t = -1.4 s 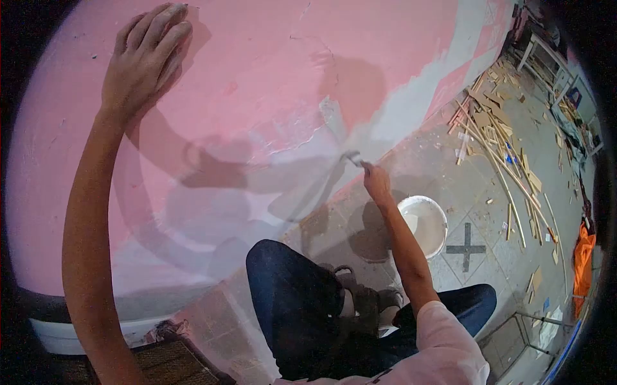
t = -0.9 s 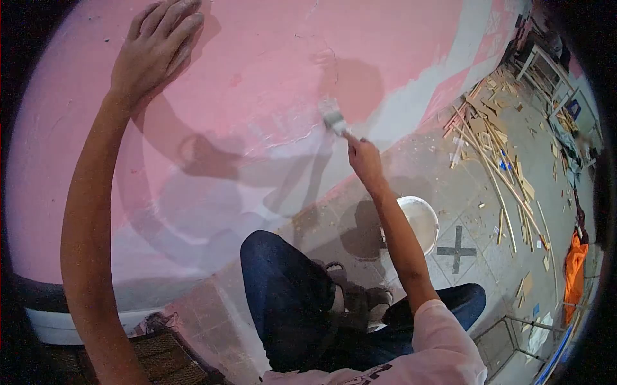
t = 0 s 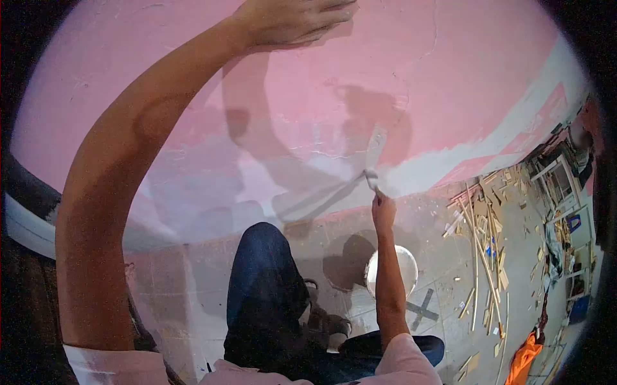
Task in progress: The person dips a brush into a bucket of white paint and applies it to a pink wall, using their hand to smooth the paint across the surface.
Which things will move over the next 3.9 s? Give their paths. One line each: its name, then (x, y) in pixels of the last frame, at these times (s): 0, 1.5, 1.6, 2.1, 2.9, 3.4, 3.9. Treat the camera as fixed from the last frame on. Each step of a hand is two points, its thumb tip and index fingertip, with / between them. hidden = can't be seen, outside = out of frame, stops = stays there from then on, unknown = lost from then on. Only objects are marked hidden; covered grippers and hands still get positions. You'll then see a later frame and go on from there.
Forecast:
flat paintbrush: (373, 184) (360, 202) (361, 193) (364, 157) (402, 177) (369, 188) (342, 204)
right hand: (378, 195)/(377, 186) (364, 200)/(364, 196) (366, 196)/(366, 192) (365, 177)/(367, 160) (396, 182)/(398, 175) (371, 195)/(369, 187) (349, 209)/(348, 202)

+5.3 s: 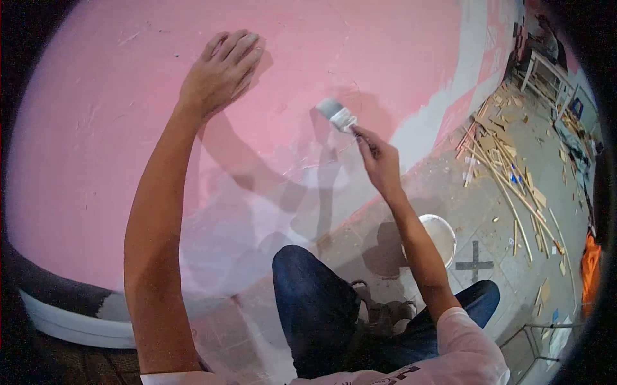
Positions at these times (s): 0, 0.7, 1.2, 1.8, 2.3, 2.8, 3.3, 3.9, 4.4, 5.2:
flat paintbrush: (345, 121) (312, 125) (331, 187) (332, 211) (317, 150) (322, 187) (303, 180) (298, 159) (374, 216) (519, 248)
left hand: (250, 69)/(259, 45) (244, 75)/(247, 56) (243, 73)/(233, 59) (244, 70)/(234, 53) (244, 67)/(235, 47) (251, 63)/(247, 45) (254, 60)/(257, 38) stops
right hand: (360, 140)/(355, 129) (328, 144)/(322, 131) (340, 188)/(337, 185) (334, 211)/(331, 206) (324, 173)/(320, 157) (330, 191)/(326, 187) (317, 202)/(309, 188) (312, 189)/(309, 167) (383, 223)/(383, 212) (532, 249)/(523, 246)

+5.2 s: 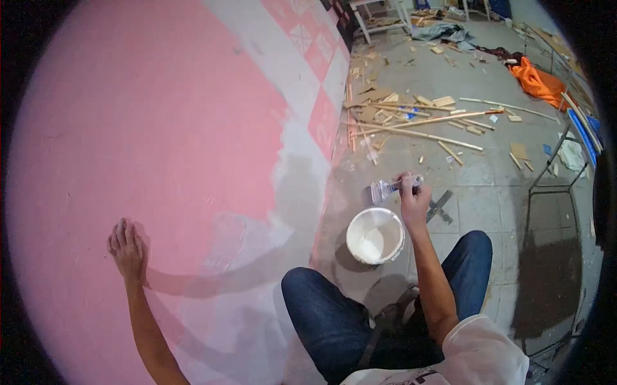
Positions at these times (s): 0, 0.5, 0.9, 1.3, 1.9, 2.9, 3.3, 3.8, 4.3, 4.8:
flat paintbrush: (390, 188) (415, 186) (395, 202) (351, 225) (334, 235) (360, 221) (306, 210) (267, 224) (266, 226) (280, 225)
left hand: (134, 237)/(128, 223) (141, 245)/(134, 232) outside/(130, 353) outside outside (304, 207)/(307, 204) (280, 234)/(282, 231) (273, 246)/(275, 242) (266, 246)/(269, 242) (265, 247)/(269, 243)
right hand: (404, 174)/(397, 181) (430, 168)/(425, 169) (408, 177)/(401, 176) (359, 200)/(357, 198) (337, 214)/(336, 213) (369, 208)/(369, 214) (315, 223)/(313, 220) (275, 227)/(274, 226) (277, 229)/(274, 227) (290, 228)/(289, 233)

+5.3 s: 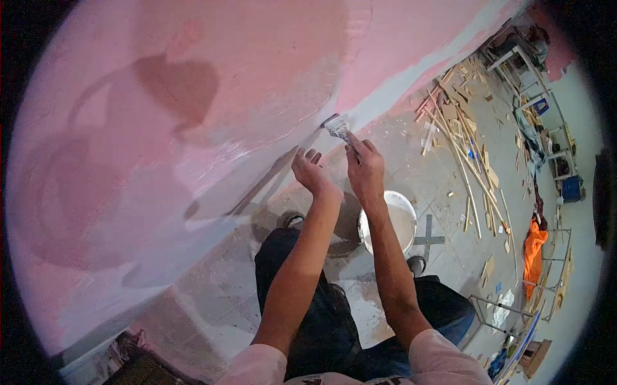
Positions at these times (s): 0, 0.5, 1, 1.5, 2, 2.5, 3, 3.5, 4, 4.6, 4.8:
flat paintbrush: (342, 131) (344, 139) (376, 166) (422, 267) (392, 232) (386, 227) (409, 236) (388, 249) (387, 247) stops
left hand: (301, 154)/(302, 149) (300, 153)/(300, 146) (299, 148)/(299, 141) (364, 155)/(367, 152) (374, 171)/(376, 169) (376, 174)/(378, 173) (386, 172)/(389, 171) (390, 170)/(393, 169) (389, 167)/(393, 166) stops
right hand: (350, 148)/(350, 133) (354, 171)/(353, 155) (379, 191)/(386, 175) (437, 258)/(428, 264) (393, 226)/(390, 233) (388, 224)/(385, 231) (432, 237)/(421, 238) (390, 258)/(391, 256) (386, 259)/(388, 265) (382, 260)/(385, 265) (381, 260)/(384, 266)

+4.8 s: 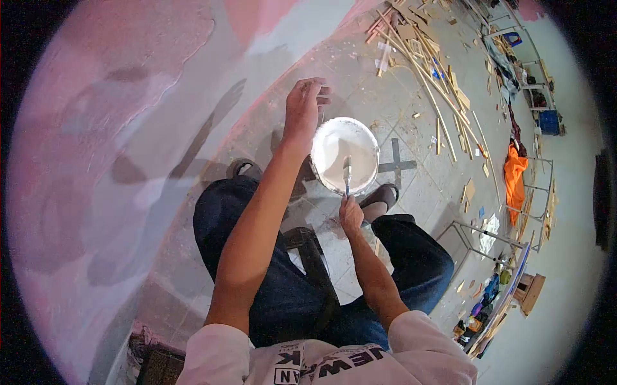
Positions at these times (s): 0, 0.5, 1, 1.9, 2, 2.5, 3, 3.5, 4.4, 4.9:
flat paintbrush: (347, 176) (345, 179) (342, 182) (340, 180) (343, 181) (383, 124) (320, 55) outside (250, 34) (257, 70)
left hand: (317, 83)/(326, 82) (330, 86)/(336, 85) (338, 91)/(340, 91) (333, 86)/(334, 84) (327, 81)/(329, 79) (286, 64)/(294, 60) (199, 66)/(209, 58) (196, 63)/(205, 55) (182, 64)/(188, 53) (184, 64)/(191, 54)
right hand: (342, 196)/(347, 201) (340, 200)/(344, 206) (335, 203)/(339, 209) (336, 201)/(337, 204) (338, 201)/(338, 201) (374, 164)/(384, 145) (328, 97)/(337, 67) (297, 42)/(294, 9) (279, 60)/(268, 37) (276, 87)/(270, 74)

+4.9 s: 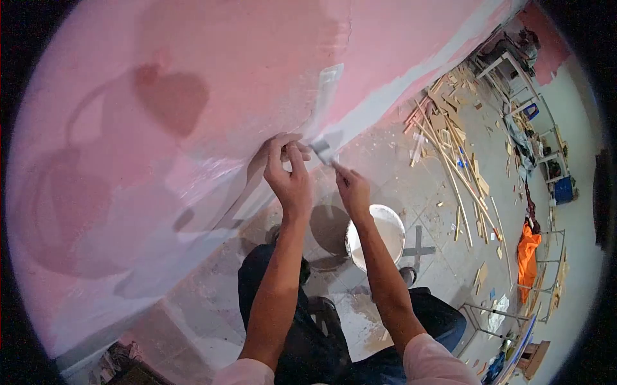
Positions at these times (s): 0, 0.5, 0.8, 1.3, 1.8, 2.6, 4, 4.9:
flat paintbrush: (327, 157) (369, 115) (326, 172) (365, 118) (378, 107) (332, 160) (330, 129) (329, 139)
right hand: (340, 175)/(337, 163) (372, 149)/(375, 130) (331, 178)/(327, 169) (365, 150)/(368, 135) (385, 148)/(387, 122) (343, 170)/(339, 162) (342, 156)/(341, 136) (338, 160)/(334, 145)

